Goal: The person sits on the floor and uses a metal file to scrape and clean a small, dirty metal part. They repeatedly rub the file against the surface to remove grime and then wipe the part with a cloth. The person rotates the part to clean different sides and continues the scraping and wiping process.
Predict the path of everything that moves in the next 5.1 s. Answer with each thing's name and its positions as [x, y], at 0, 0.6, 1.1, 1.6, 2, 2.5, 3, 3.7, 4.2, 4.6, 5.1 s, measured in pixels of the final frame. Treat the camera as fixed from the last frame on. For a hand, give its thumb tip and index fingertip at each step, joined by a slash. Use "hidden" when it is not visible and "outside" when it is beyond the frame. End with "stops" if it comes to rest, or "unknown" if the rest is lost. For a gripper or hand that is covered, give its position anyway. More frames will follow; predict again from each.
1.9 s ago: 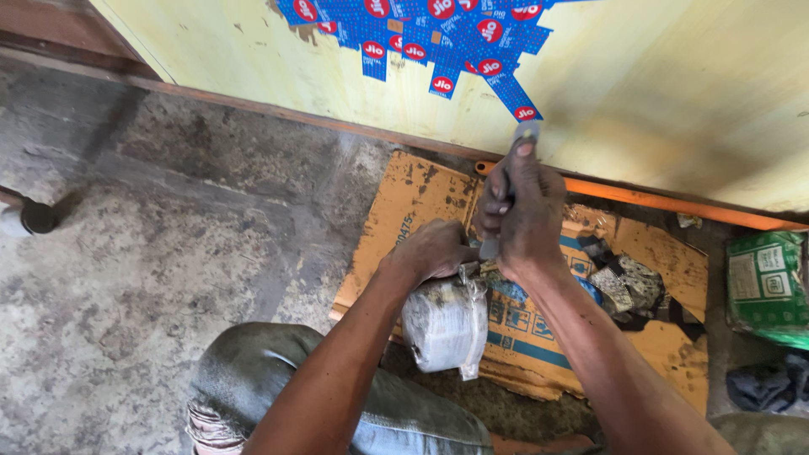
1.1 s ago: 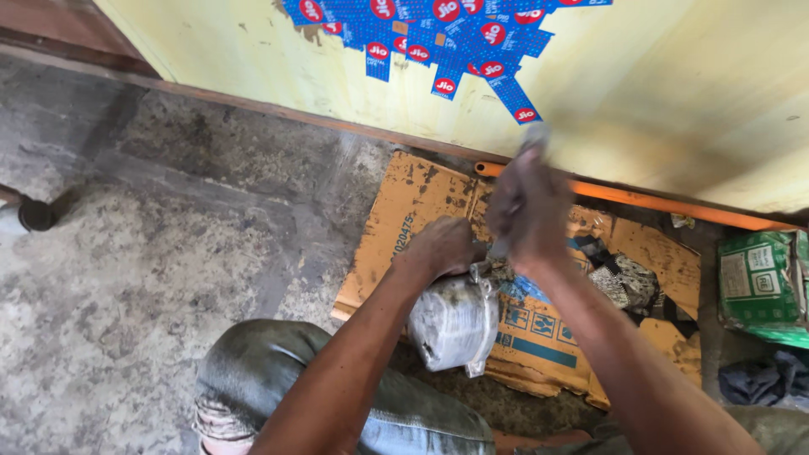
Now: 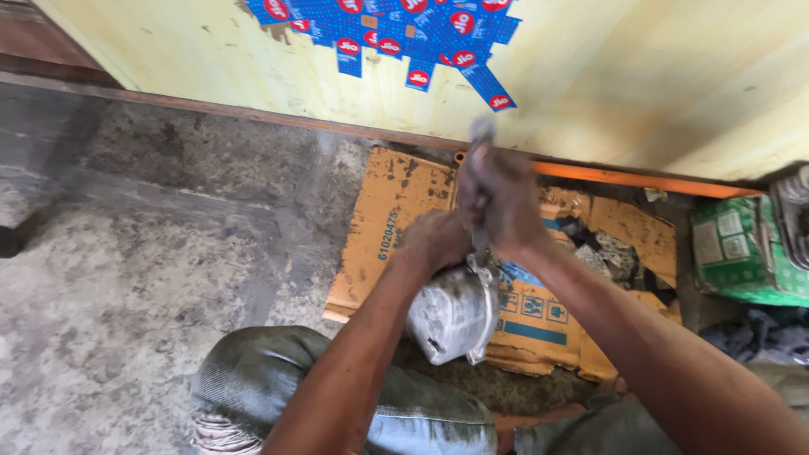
grey metal engine cover: [454, 308] [452, 309] [454, 309] [451, 305] [449, 304] [445, 298] [466, 307] [509, 329] [525, 325] stops
flat metal file blade: [480, 190] [472, 209] [489, 209] [484, 206] [520, 176] [557, 222] [509, 234] [589, 224] [600, 217] [595, 213] [577, 210]
left hand: [467, 242]/[456, 237] [467, 241]/[469, 232] [469, 237]/[457, 228] [470, 234]/[457, 233] [464, 229]/[451, 231] [464, 224]/[440, 229] [457, 228]/[435, 244] [545, 309]/[539, 289] [546, 304]/[545, 287] stops
right hand: [480, 155]/[477, 195] [482, 157]/[480, 186] [490, 169]/[484, 197] [482, 172]/[478, 200] [532, 139]/[517, 179] [565, 176]/[541, 188] [475, 240]/[494, 242] [632, 170]/[584, 198] [643, 155]/[611, 188] [627, 148]/[593, 184] [604, 145]/[580, 178]

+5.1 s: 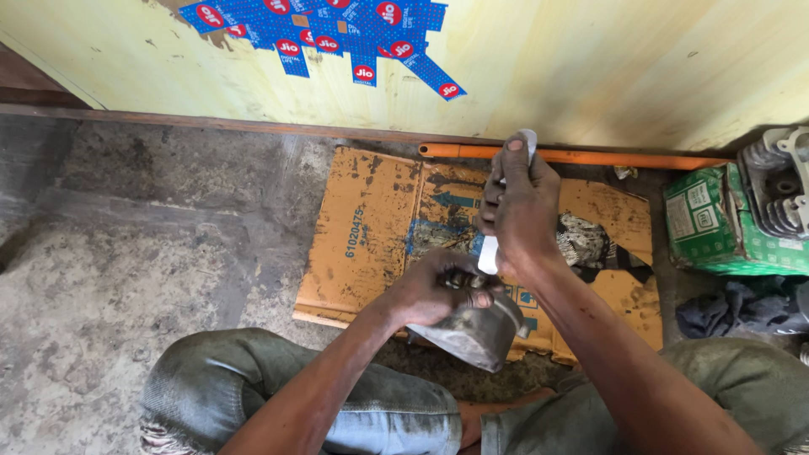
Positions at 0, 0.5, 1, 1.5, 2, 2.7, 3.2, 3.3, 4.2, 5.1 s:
grey metal engine cover: [469, 322] [472, 322] [474, 322] [468, 316] [449, 299] [443, 329] [449, 335] [447, 333] [450, 329] [465, 321]
flat metal file blade: [506, 202] [503, 202] [539, 209] [498, 210] [530, 197] [484, 206] [429, 238] [439, 212] [456, 214] [478, 214]
left hand: [490, 300]/[497, 282] [497, 298]/[500, 280] [500, 304]/[501, 286] [492, 286]/[492, 264] [445, 252]/[458, 245] [462, 249]/[470, 247] [452, 264]/[456, 225] [460, 262]/[465, 236] [454, 253]/[460, 244] [448, 238]/[443, 229]
right hand: [524, 135]/[505, 170] [511, 137]/[496, 173] [572, 148]/[543, 186] [511, 158]/[492, 189] [584, 142]/[538, 161] [528, 140]/[488, 175] [421, 183]/[419, 223] [433, 172]/[428, 212] [477, 161]/[459, 204] [512, 155]/[486, 197]

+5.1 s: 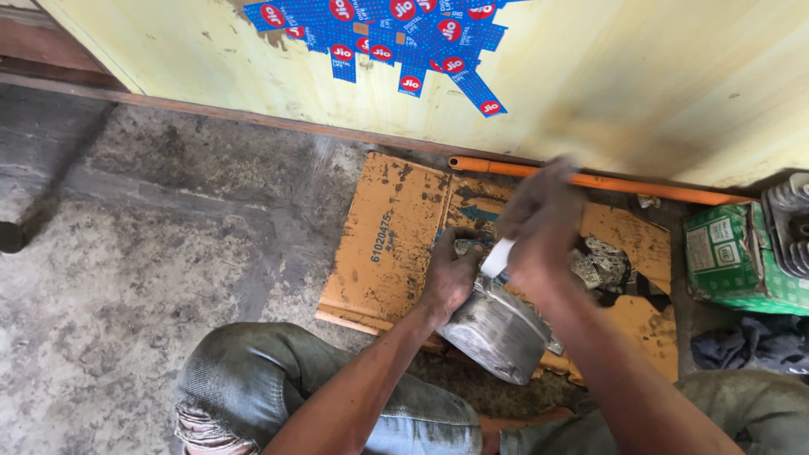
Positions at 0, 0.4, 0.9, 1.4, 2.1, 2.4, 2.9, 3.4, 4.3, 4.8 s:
grey metal engine cover: [494, 326] [495, 323] [496, 319] [494, 319] [491, 315] [491, 319] [433, 308] [449, 312] [440, 300] [439, 298]
flat metal file blade: [526, 220] [514, 227] [539, 201] [535, 223] [521, 221] [532, 213] [568, 242] [592, 249] [531, 236] [529, 242]
left hand: [482, 243]/[475, 235] [485, 239]/[478, 229] [483, 241]/[481, 230] [482, 240]/[478, 231] [476, 237]/[472, 229] [488, 243]/[482, 235] [493, 225]/[464, 229] [500, 307]/[499, 293] [514, 325]/[496, 307] [511, 324]/[492, 306]
right hand: [566, 165]/[536, 205] [537, 169]/[515, 211] [556, 157]/[529, 189] [581, 173]/[542, 215] [564, 173]/[531, 210] [585, 167]/[540, 197] [584, 201]/[566, 203] [609, 192]/[586, 212] [559, 184]/[527, 226] [543, 190]/[519, 229]

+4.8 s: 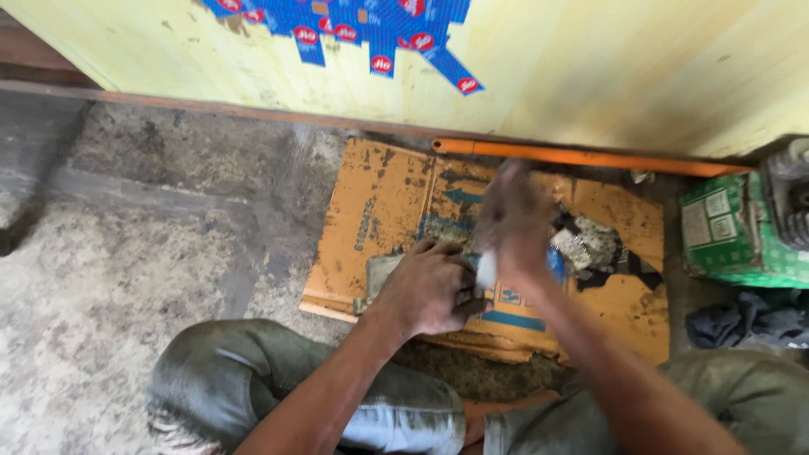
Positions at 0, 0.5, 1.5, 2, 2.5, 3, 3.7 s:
flat metal file blade: [499, 226] [482, 234] [532, 207] [518, 225] [502, 237] [506, 234] [520, 224]
left hand: [487, 311]/[468, 292] [490, 304]/[460, 249] [491, 308]/[458, 251] [488, 305]/[465, 245] [494, 310]/[473, 261] [495, 304]/[468, 274] [493, 299]/[469, 269]
right hand: [512, 170]/[490, 213] [488, 171]/[476, 215] [571, 151]/[539, 198] [553, 166]/[524, 207] [541, 171]/[511, 213] [554, 165]/[525, 208] [578, 163]/[539, 205]

